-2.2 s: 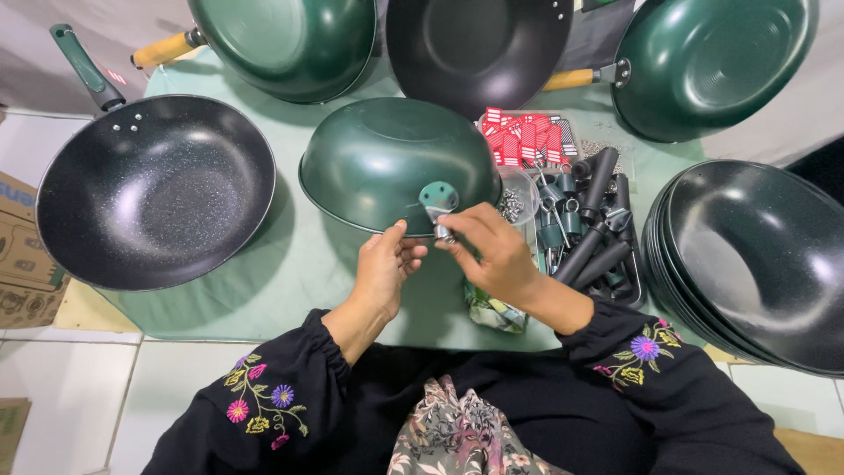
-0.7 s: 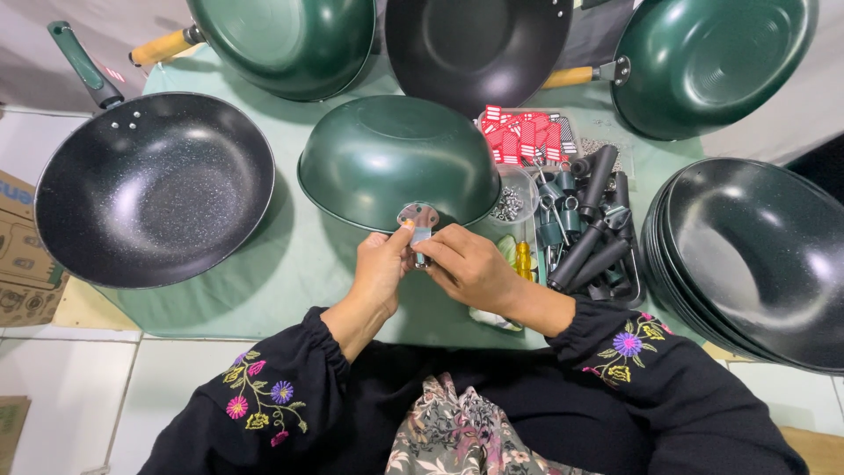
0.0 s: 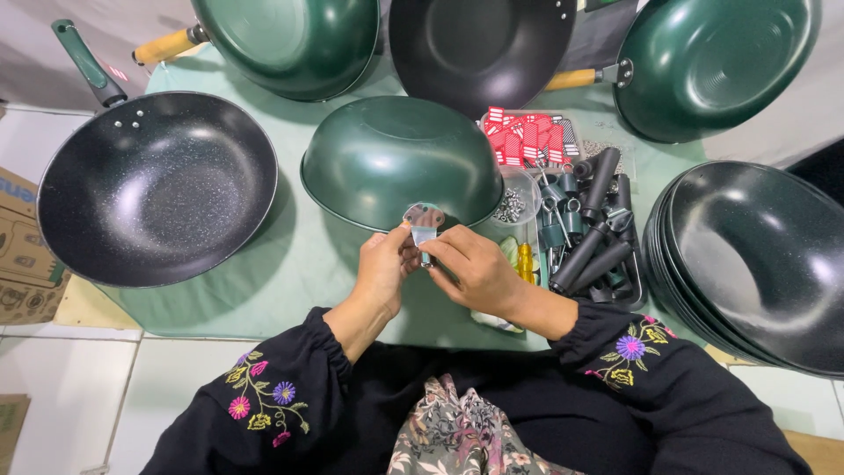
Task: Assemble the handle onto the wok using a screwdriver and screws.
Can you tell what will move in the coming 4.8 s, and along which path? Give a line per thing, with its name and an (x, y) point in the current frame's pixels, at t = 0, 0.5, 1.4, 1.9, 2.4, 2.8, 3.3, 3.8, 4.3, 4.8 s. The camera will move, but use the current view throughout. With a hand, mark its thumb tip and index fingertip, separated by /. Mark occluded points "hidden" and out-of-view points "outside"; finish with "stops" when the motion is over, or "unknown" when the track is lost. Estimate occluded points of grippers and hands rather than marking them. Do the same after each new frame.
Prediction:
metal handle bracket: (423, 226) (432, 218) (442, 206) (441, 209) (423, 227) (424, 229) (423, 230) (425, 225) (463, 206) (434, 232)
right hand: (427, 259)/(421, 249) (434, 251)/(429, 239) (443, 236)/(439, 220) (441, 240)/(439, 223) (427, 259)/(421, 248) (426, 262)/(423, 251) (428, 262)/(425, 252) (435, 256)/(426, 245) (467, 235)/(468, 215) (445, 259)/(439, 248)

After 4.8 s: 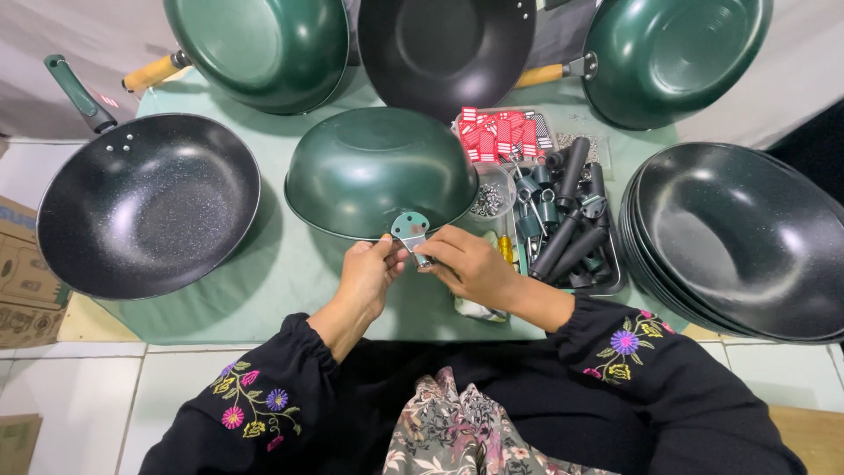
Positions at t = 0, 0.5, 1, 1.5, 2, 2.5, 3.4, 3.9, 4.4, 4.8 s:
green wok without handle: (380, 173) (379, 176) (378, 187) (385, 197) (388, 199) (388, 199) (384, 190) stops
metal handle bracket: (411, 235) (429, 229) (428, 232) (401, 257) (405, 260) (404, 262) (399, 247) stops
left hand: (388, 237)/(396, 241) (390, 235)/(395, 235) (378, 252)/(383, 252) (386, 262)/(394, 272) (397, 269)/(397, 275) (397, 270)/(401, 271) (392, 250)/(393, 254) (394, 243)/(394, 250) stops
right hand: (424, 261)/(417, 250) (443, 254)/(432, 243) (441, 258)/(433, 245) (412, 286)/(409, 278) (409, 290)/(407, 281) (409, 289)/(405, 283) (401, 276)/(395, 266) (502, 182)/(497, 176) (488, 205)/(488, 202) (479, 194)/(482, 193)

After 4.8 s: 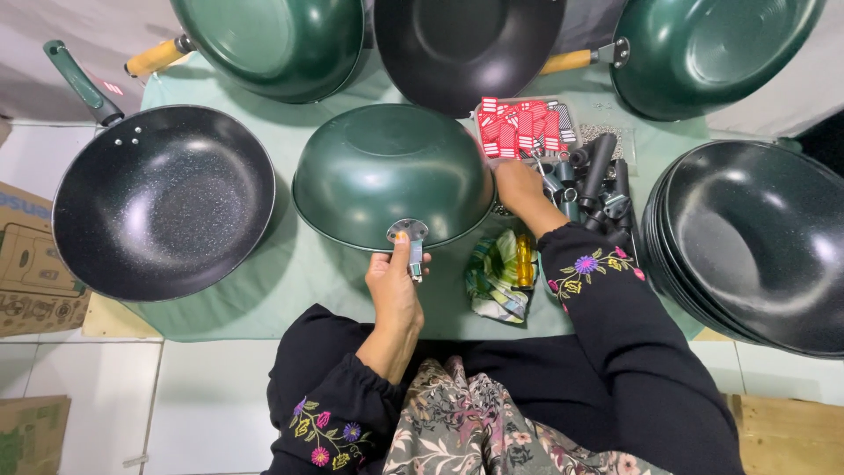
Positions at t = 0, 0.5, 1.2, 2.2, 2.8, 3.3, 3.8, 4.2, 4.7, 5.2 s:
right hand: (497, 180)/(499, 178) (503, 180)/(503, 181) (506, 186)/(508, 182) (495, 195)/(499, 189) (495, 251)/(491, 249) (422, 268)/(426, 266) (420, 243)/(422, 223) (422, 237)/(425, 219) (421, 236)/(426, 219) (430, 249)/(430, 210)

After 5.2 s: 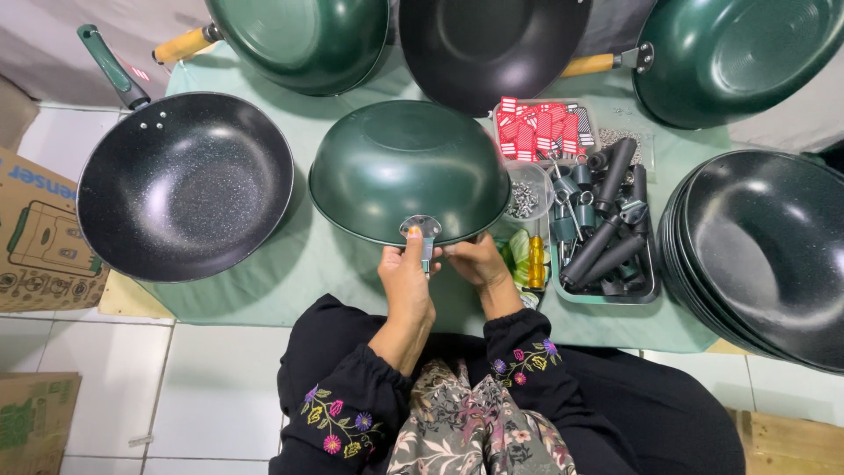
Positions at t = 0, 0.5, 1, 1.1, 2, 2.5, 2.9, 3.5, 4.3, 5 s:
right hand: (439, 249)/(441, 210) (441, 220)/(447, 197) (439, 226)/(448, 206) (437, 223)/(448, 205) (436, 219)/(445, 207) stops

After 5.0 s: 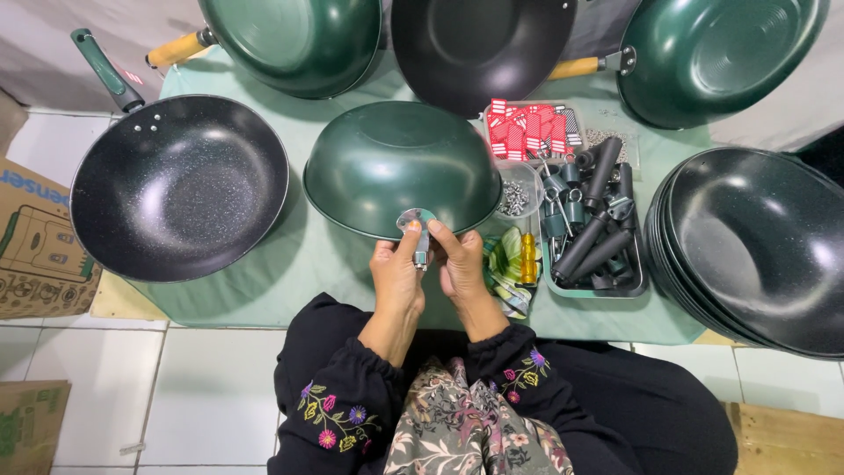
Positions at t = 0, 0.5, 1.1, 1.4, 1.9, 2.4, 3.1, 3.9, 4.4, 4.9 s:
right hand: (425, 220)/(430, 222) (426, 220)/(430, 219) (504, 233)/(504, 229) (563, 131)/(564, 121) (507, 189)/(508, 187) (507, 190)/(511, 189) (435, 229)/(433, 227) (418, 226)/(428, 230) (422, 233)/(433, 230) (423, 229)/(436, 231)

